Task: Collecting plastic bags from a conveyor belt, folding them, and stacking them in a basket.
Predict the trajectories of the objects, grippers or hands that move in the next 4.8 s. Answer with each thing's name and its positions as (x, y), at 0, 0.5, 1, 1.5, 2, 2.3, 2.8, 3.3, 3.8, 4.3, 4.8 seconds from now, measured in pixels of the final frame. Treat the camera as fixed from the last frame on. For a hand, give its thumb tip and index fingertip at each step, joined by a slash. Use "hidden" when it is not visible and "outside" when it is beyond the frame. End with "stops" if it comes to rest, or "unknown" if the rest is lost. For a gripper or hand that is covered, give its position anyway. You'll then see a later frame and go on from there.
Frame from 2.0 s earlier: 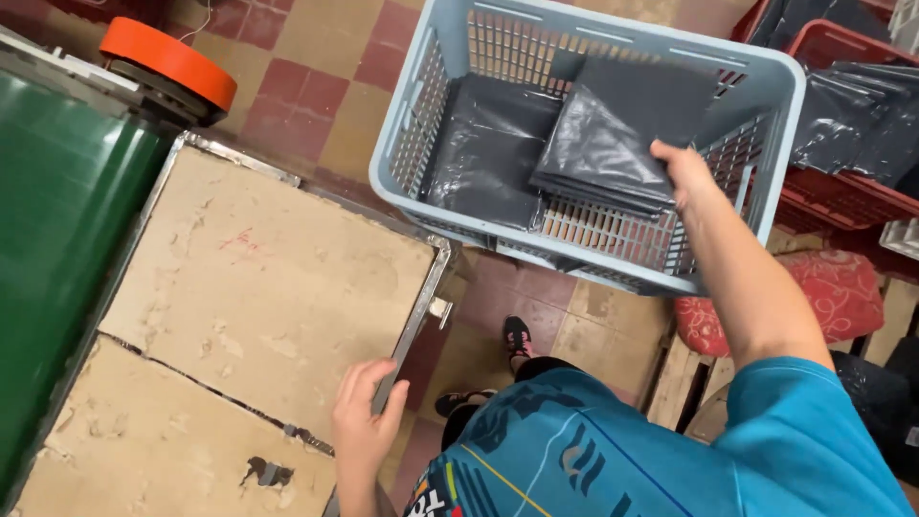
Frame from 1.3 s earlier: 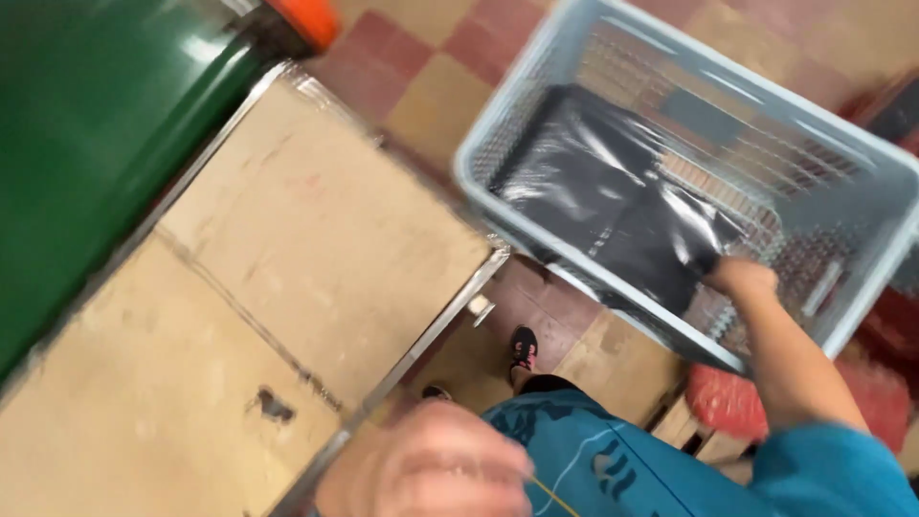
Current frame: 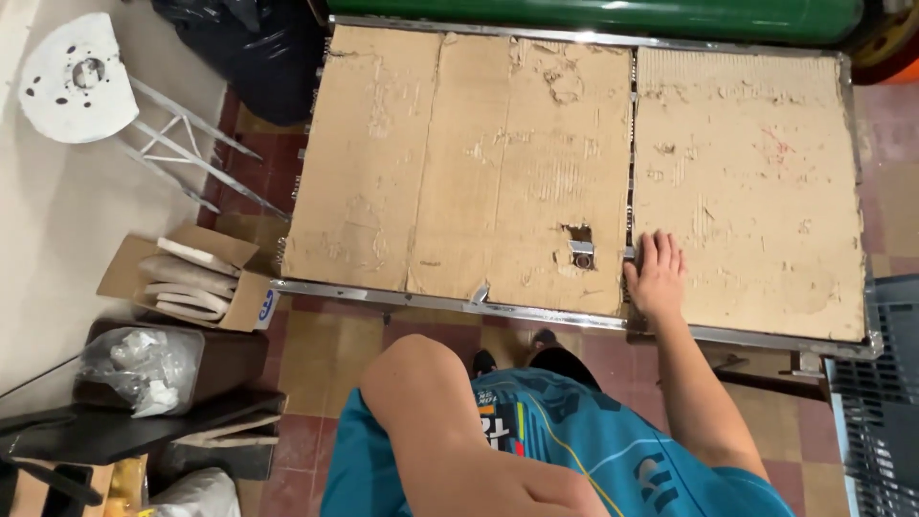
black plastic bags: hidden hidden hidden hidden outside outside (432, 22) (397, 188) (434, 143) (438, 150) (445, 161)
black plastic bags: hidden hidden hidden hidden outside outside (663, 120) stops
left hand: (561, 516)/(617, 501) (586, 444)/(634, 423) (629, 162)/(661, 152) (484, 56)/(477, 64) outside/(471, 12) outside/(446, 18) (414, 184)/(414, 160) (367, 163)/(374, 166) (351, 219)/(329, 226) (348, 262)/(332, 263) (467, 157)/(462, 129)
right hand: (625, 264)/(646, 233) (625, 265)/(647, 234) (656, 221)/(660, 214) (691, 74)/(688, 76) (713, 7)/(692, 22) (707, 5)/(687, 26) (630, 267)/(636, 281) (513, 271)/(510, 258) (506, 211)/(515, 201) (529, 194)/(546, 185) (496, 91)/(497, 59)

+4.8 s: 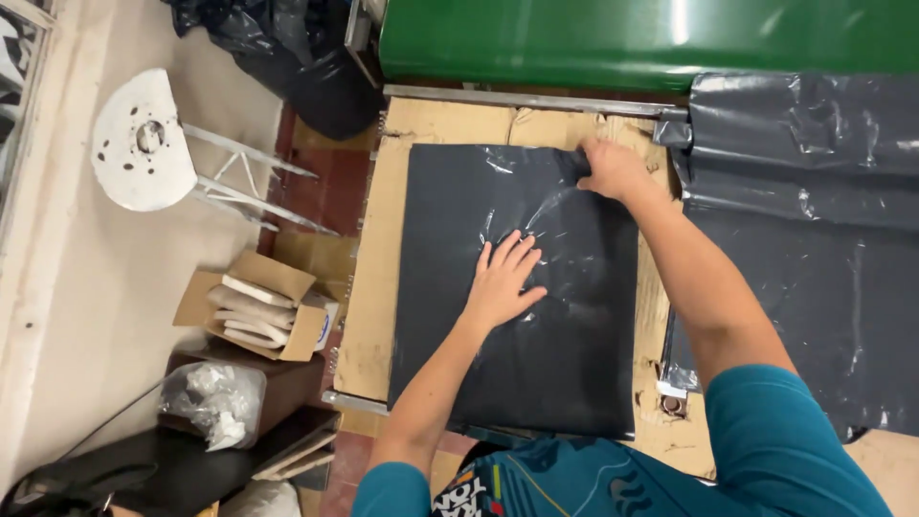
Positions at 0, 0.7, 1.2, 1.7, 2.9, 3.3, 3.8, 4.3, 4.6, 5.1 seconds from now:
black plastic bags: (517, 294) (516, 348) (522, 322) (520, 309) (552, 335) (491, 345) (482, 338) stops
black plastic bags: (811, 244) (811, 244) (811, 244) (811, 244) (811, 244) (811, 244) (846, 281) outside outside (864, 355)
left hand: (544, 290)/(539, 254) (415, 296)/(411, 287) (444, 264)/(436, 260) (480, 312)/(450, 269) (486, 312)/(477, 312) (513, 336)/(502, 308) (748, 436)/(748, 366) (720, 465)/(743, 450) outside (782, 256)/(767, 232)
right hand: (579, 187)/(582, 147) (594, 404)/(591, 396) (600, 252)/(602, 244) (558, 279)/(579, 238) (590, 392)/(575, 386) (859, 410)/(884, 409) outside outside outside outside

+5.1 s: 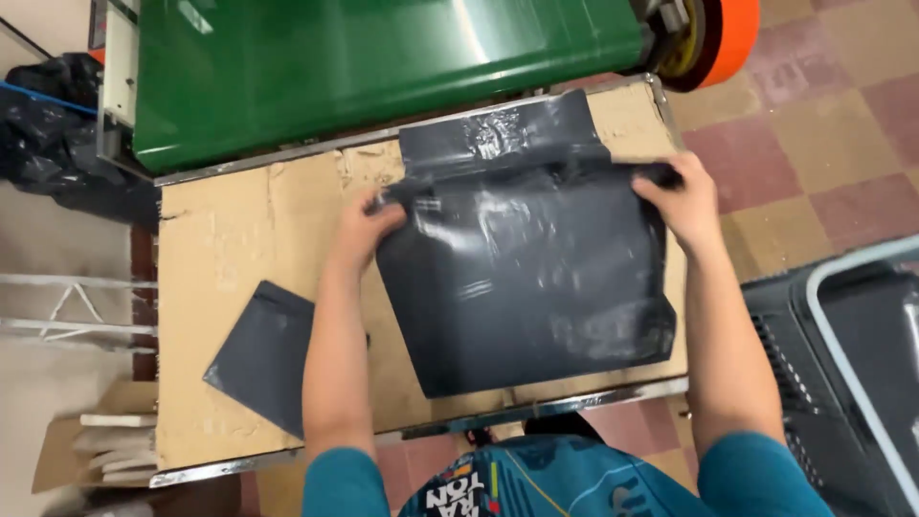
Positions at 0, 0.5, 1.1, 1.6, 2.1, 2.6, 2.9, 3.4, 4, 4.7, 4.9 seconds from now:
black plastic bags: (524, 258) (517, 233) (511, 265) (496, 259) (498, 258) (507, 329) (507, 323) (514, 310) (522, 307) (542, 331) (561, 335)
left hand: (402, 205)/(396, 192) (430, 284)/(418, 284) (431, 337)/(420, 333) (478, 276)/(458, 254) (487, 242)/(499, 234) (373, 307)/(397, 306) (432, 385)/(422, 351) (438, 358)/(412, 331) (489, 340)/(500, 326) (509, 426)/(502, 423) (575, 387)/(563, 386)
right hand: (634, 181)/(655, 162) (599, 170)/(604, 163) (573, 183)/(578, 174) (548, 162)/(576, 138) (540, 157)/(550, 144) (627, 333)/(613, 314) (614, 334)/(602, 313) (625, 301)/(617, 285) (632, 294)/(621, 272) (531, 424)/(515, 384) (543, 426)/(536, 407)

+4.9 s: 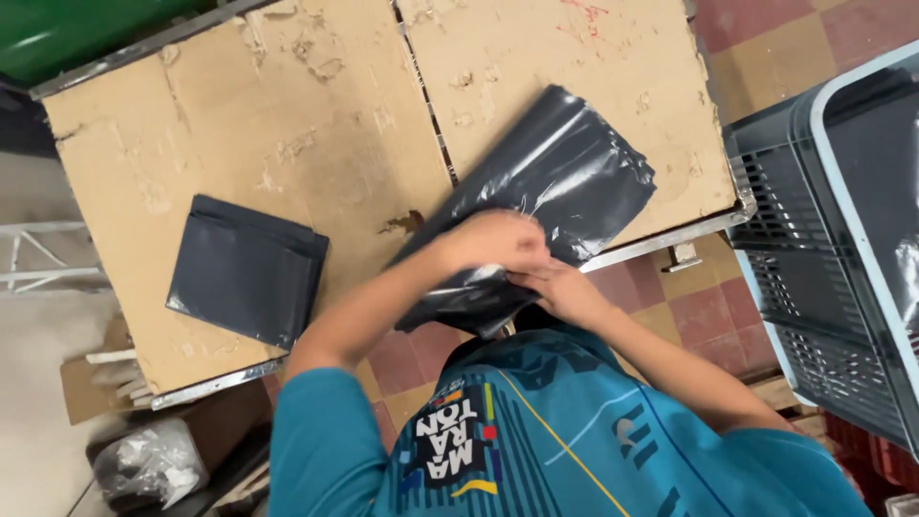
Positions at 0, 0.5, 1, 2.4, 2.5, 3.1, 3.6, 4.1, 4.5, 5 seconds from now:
black plastic bags: (246, 271) (246, 271) (246, 271) (246, 271) (246, 271) (238, 271) (262, 259) (289, 247) (246, 258) (257, 280)
black plastic bags: (534, 201) (565, 168) (571, 158) (422, 200) (357, 246) (303, 241) (231, 262) (216, 257) (227, 255) (260, 272)
left hand: (549, 252)/(538, 254) (470, 153)/(487, 174) (533, 122)/(515, 113) (350, 207)/(333, 180) (264, 255)/(254, 240) (182, 257)/(171, 258) (85, 293)/(86, 284) (231, 263)/(182, 234) (211, 246)/(166, 225) (233, 224)/(214, 196)
right hand: (521, 296)/(513, 279) (605, 223)/(600, 243) (612, 198)/(614, 197) (449, 166)/(461, 170) (366, 203)/(374, 200) (304, 202)/(307, 207) (218, 219)/(221, 227) (227, 324)/(193, 266) (251, 347)/(217, 282) (247, 279)/(251, 203)

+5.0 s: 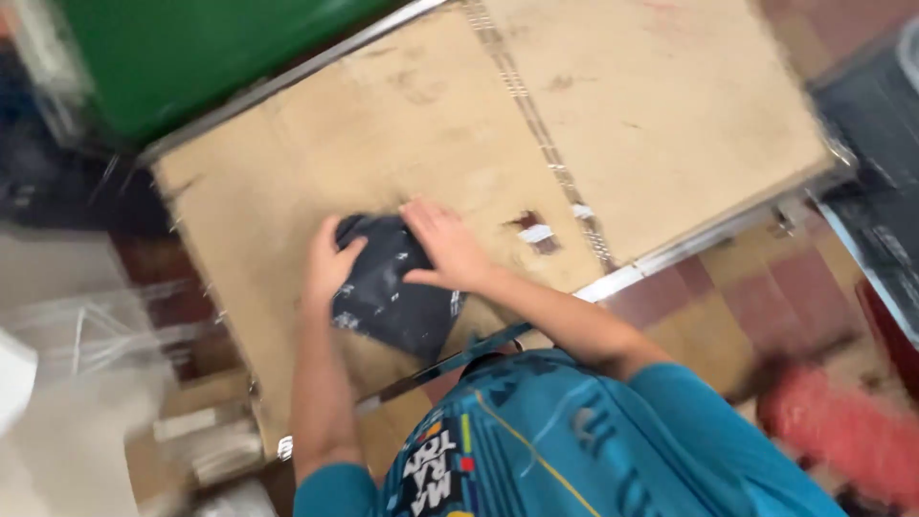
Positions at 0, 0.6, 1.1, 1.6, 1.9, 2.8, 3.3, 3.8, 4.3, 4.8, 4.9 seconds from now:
black plastic bags: (398, 290) outside hidden hidden hidden hidden hidden hidden hidden hidden hidden
black plastic bags: (395, 284) outside outside hidden hidden hidden hidden hidden hidden hidden hidden
black plastic bags: hidden hidden hidden outside outside (382, 359) (382, 461) (313, 289) (302, 259) (332, 233) (327, 229)
black plastic bags: hidden hidden hidden outside outside (577, 91) (586, 98) stops
left hand: (371, 239)/(347, 216) (591, 161)/(584, 141) (430, 169)/(425, 170) (278, 90)/(305, 96) (237, 82)/(278, 88) (364, 417)/(358, 397) (331, 407)/(304, 384) (303, 379)/(286, 388) (299, 343)/(276, 345) (366, 226)/(354, 215) (313, 213)/(330, 203)
right hand: (405, 284)/(402, 209) outside outside outside outside (673, 247)/(675, 254) (529, 353)/(517, 344) (442, 238)/(456, 217) (452, 217)/(465, 196) (340, 104)/(335, 71) (336, 109)/(333, 90)

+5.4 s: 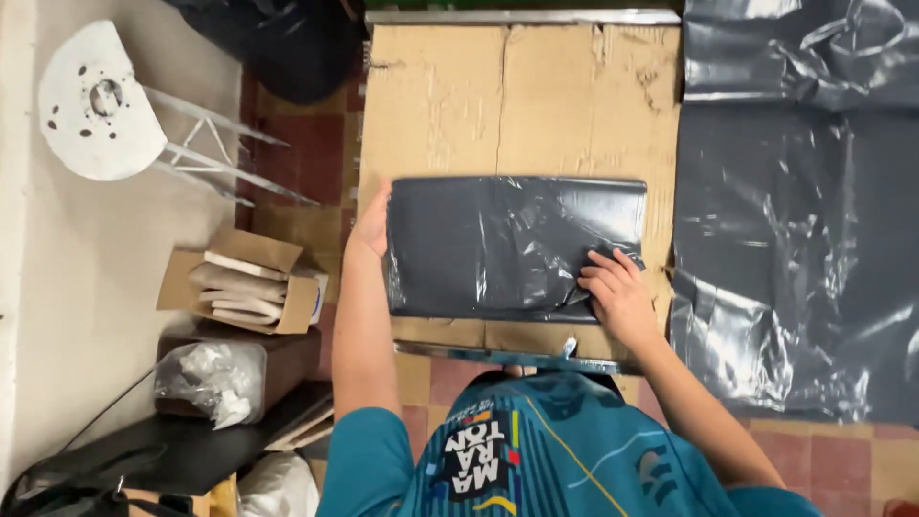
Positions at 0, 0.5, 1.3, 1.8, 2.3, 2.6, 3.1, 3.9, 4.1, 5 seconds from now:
black plastic bags: (514, 248) (508, 260) (507, 255) (498, 294) (482, 258) (468, 260) stops
black plastic bags: (798, 208) (798, 208) (798, 208) (798, 208) (798, 208) (749, 234) (758, 231) (781, 205) (772, 217) (793, 233)
left hand: (379, 183)/(402, 186) (524, 296)/(519, 255) (449, 308)/(427, 257) (458, 267)/(467, 299) (434, 260)/(419, 247) (637, 277)/(620, 258) (717, 315)/(718, 312) (696, 298)/(693, 277) (696, 319)/(713, 316) (721, 382)/(741, 382)
right hand: (591, 289)/(581, 281) (481, 297)/(496, 243) (558, 243)/(591, 199) (538, 349)/(531, 353) (688, 320)/(690, 312) (911, 307)/outside outside outside outside outside

